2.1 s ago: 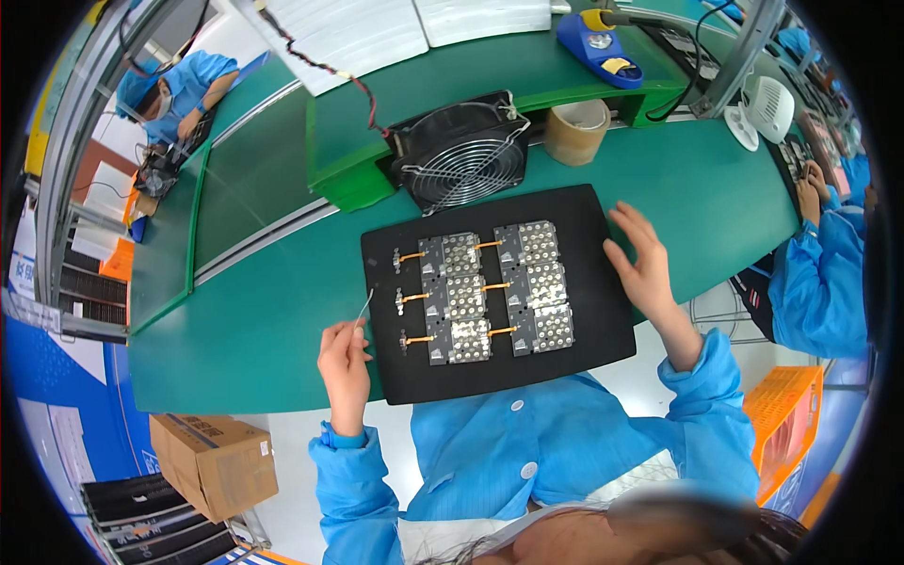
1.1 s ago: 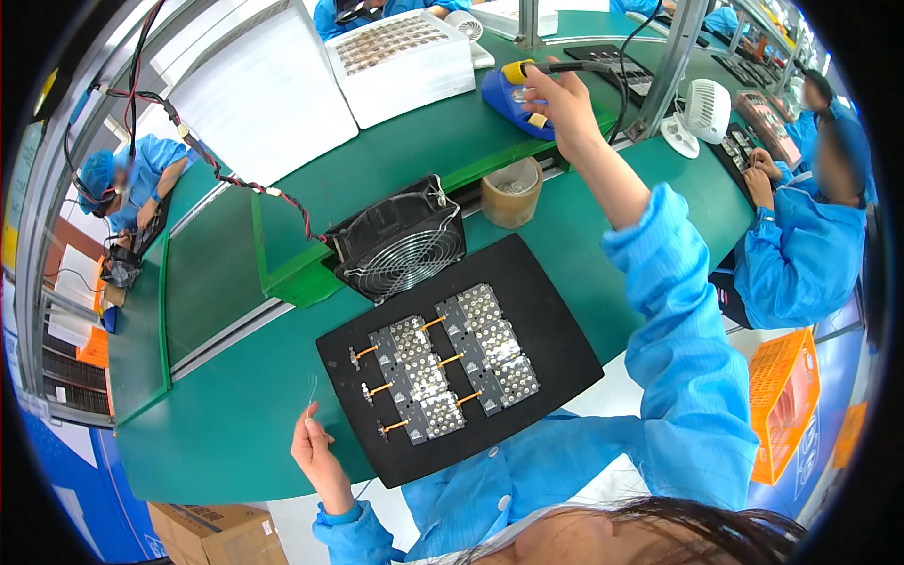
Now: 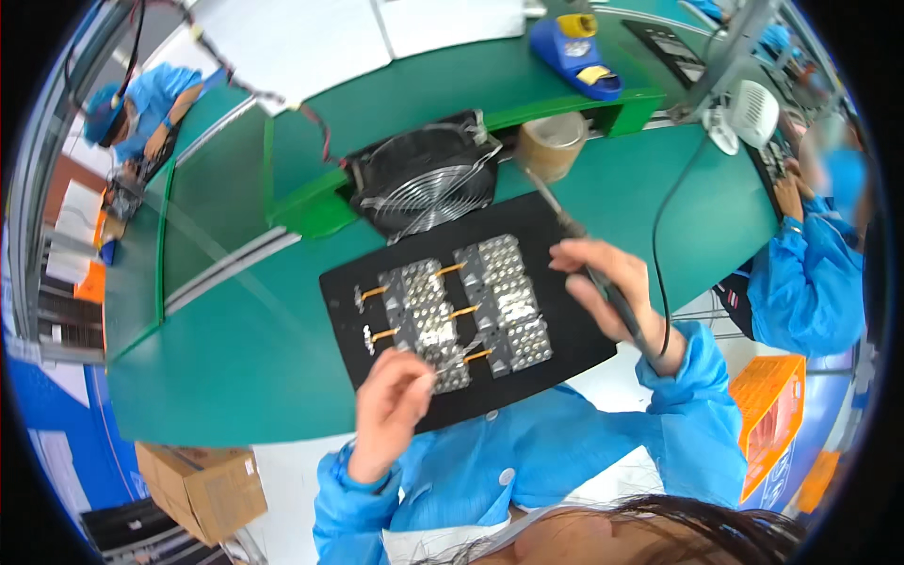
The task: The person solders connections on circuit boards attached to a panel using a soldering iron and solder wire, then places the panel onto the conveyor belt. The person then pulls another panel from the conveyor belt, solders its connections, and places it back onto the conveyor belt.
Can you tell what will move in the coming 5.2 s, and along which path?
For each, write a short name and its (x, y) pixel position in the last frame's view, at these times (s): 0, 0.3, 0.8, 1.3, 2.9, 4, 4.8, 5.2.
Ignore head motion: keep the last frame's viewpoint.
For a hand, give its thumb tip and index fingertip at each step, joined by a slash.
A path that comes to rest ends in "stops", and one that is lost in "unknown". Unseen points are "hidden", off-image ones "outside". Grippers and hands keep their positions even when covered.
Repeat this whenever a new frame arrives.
black soldering iron: (593, 268) (514, 337) (465, 308) (461, 279) (454, 279) (461, 276) (635, 209) (616, 189)
thin solder wire: (445, 366) (483, 379) (358, 330) hidden (385, 278) (384, 279) (350, 306) (366, 350)
left hand: (427, 380)/(430, 380) (479, 384)/(479, 380) (347, 347)/(343, 339) unknown
right hand: (569, 282)/(564, 246) (518, 365)/(489, 332) (479, 328)/(434, 302) (458, 297)/(447, 263) (459, 294)/(444, 263) (466, 291)/(451, 260) (631, 219)/(629, 187) (603, 192)/(609, 162)

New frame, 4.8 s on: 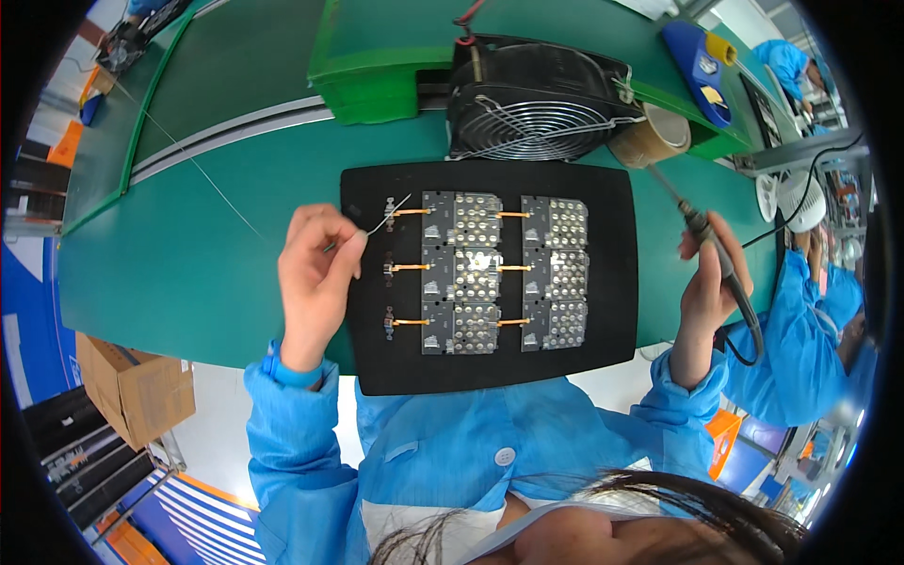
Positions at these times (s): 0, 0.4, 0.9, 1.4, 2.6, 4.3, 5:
black soldering iron: (710, 240) (693, 210) (535, 299) (537, 294) (538, 293) (542, 286) (542, 286)
thin solder wire: (373, 230) (378, 290) (401, 292) (407, 283) (411, 269) stops
left hand: (362, 242)/(358, 240) (361, 297)/(355, 294) (383, 295)/(382, 292) (392, 286)/(390, 283) (405, 271)/(404, 267) (417, 262)/(416, 255) (418, 261)/(417, 254)
right hand: (702, 246)/(707, 216) (678, 206)/(694, 183) (506, 307)/(504, 269) (510, 302)/(507, 267) (510, 304)/(508, 266) (516, 301)/(515, 262) (518, 302)/(515, 263)

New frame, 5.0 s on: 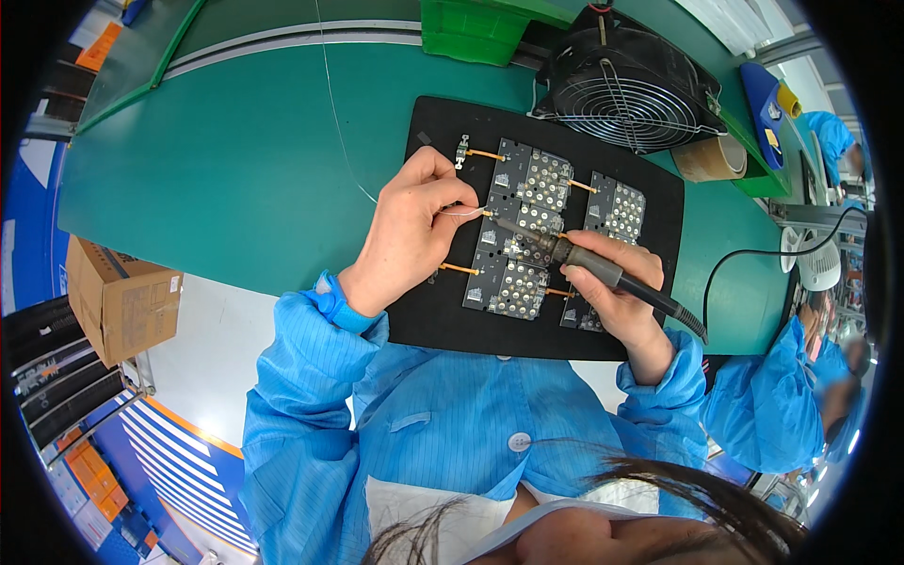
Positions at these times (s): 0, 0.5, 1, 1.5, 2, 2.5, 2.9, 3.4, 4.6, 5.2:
black soldering iron: (593, 264) (594, 264) (603, 265) (744, 275) (690, 292) (557, 319) (578, 326) (578, 327) (575, 322) (575, 320)
thin solder wire: (459, 212) (460, 212) (459, 212) (402, 168) (450, 265) (496, 331) (422, 285) (437, 285) (470, 252) (469, 253)
left hand: (468, 210)/(470, 202) (467, 210)/(469, 203) (468, 210)/(470, 202) (408, 198)/(420, 188) (426, 281)/(449, 272) (468, 334)/(483, 321) (399, 292)/(402, 285) (416, 295)/(419, 285) (459, 266)/(460, 255) (459, 267)/(459, 257)
right hand: (566, 274)/(570, 235) (565, 275)/(570, 236) (574, 276)/(578, 238) (731, 262)/(741, 239) (675, 280)/(685, 247) (531, 328)/(520, 300) (552, 335)/(558, 293) (545, 328)/(550, 290) stops

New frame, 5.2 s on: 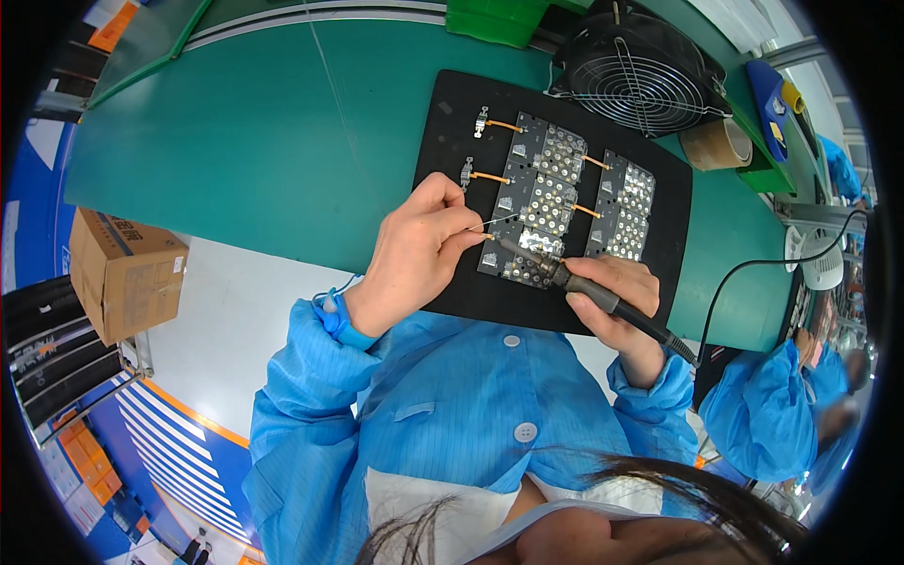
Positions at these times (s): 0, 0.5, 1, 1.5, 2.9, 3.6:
black soldering iron: (590, 291) (591, 290) (592, 289) (599, 294) (703, 248) (668, 236)
thin solder wire: (486, 223) (486, 224) (487, 223) (479, 225) (565, 172) (578, 176)
left hand: (476, 238)/(476, 226) (474, 236)/(476, 227) (475, 235)/(478, 227) (470, 237)/(474, 226) (548, 170)/(562, 165) (557, 178)/(568, 171)
right hand: (564, 295)/(569, 261) (566, 296)/(570, 259) (568, 296)/(572, 259) (567, 299)/(573, 264) (682, 238)/(701, 212) (645, 235)/(655, 208)

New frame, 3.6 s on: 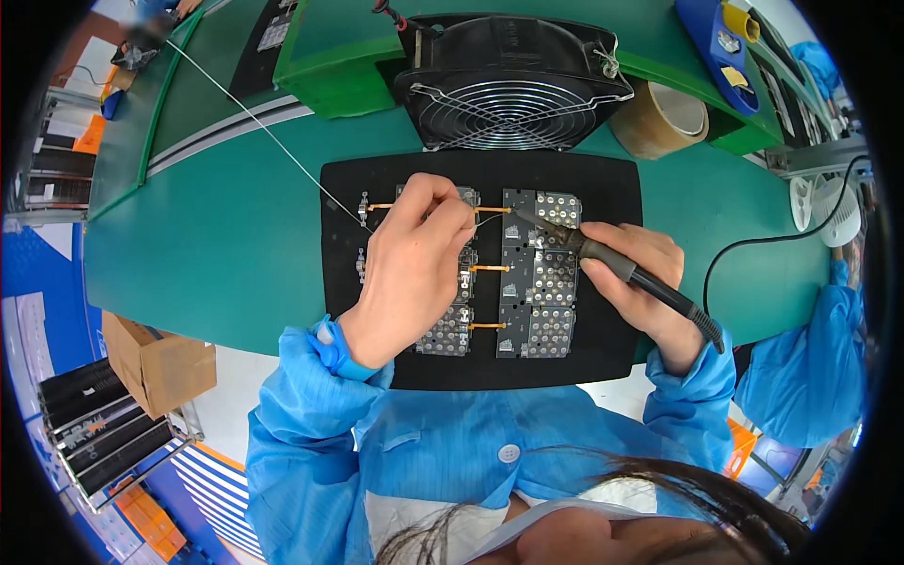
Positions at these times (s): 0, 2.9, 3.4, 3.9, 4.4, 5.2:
black soldering iron: (610, 258) (615, 252) (616, 251) (627, 253) (747, 219) (609, 309)
thin solder wire: (479, 225) hidden (501, 196) (501, 196) (468, 187) (483, 277)
right hand: (581, 264)/(587, 230) (587, 261)/(592, 224) (591, 262)/(592, 223) (600, 262)/(601, 225) (733, 215)/(750, 189) (580, 310)/(589, 281)

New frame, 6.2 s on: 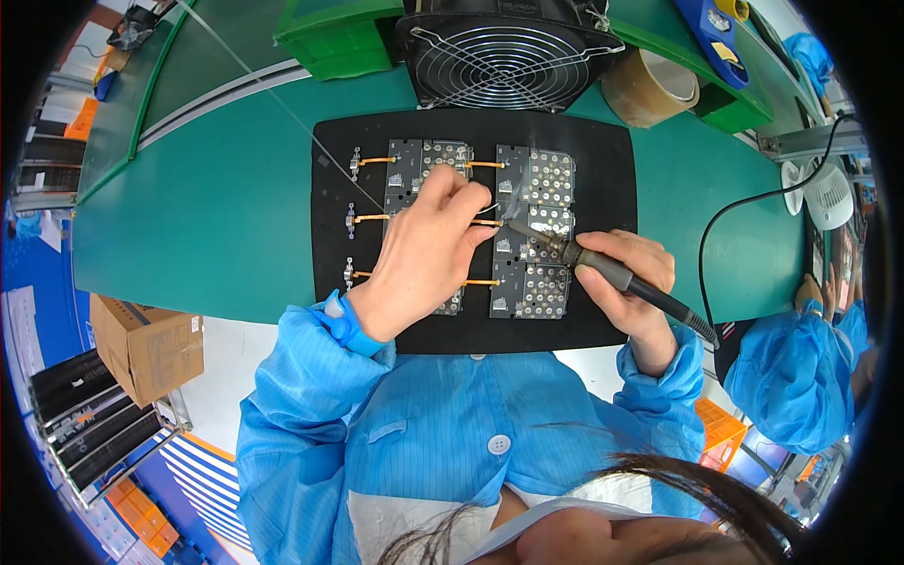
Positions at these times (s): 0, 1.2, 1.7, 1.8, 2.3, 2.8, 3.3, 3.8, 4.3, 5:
black soldering iron: (605, 268) (610, 263) (610, 263) (610, 262) (651, 262) (715, 185) (578, 296) (592, 318) (599, 333) (600, 331)
thin solder wire: (484, 209) (489, 213) (489, 212) (489, 212) (490, 213) (483, 231) (530, 324) (457, 294) (469, 292) (492, 271)
right hand: (575, 270)/(583, 242) (579, 269)/(586, 237) (580, 269)/(586, 237) (579, 269)/(585, 238) (625, 259)/(634, 226) (690, 180)/(699, 147) (554, 319)/(545, 275) (566, 338)/(571, 304) (567, 336)/(578, 302) (572, 333)/(580, 302)

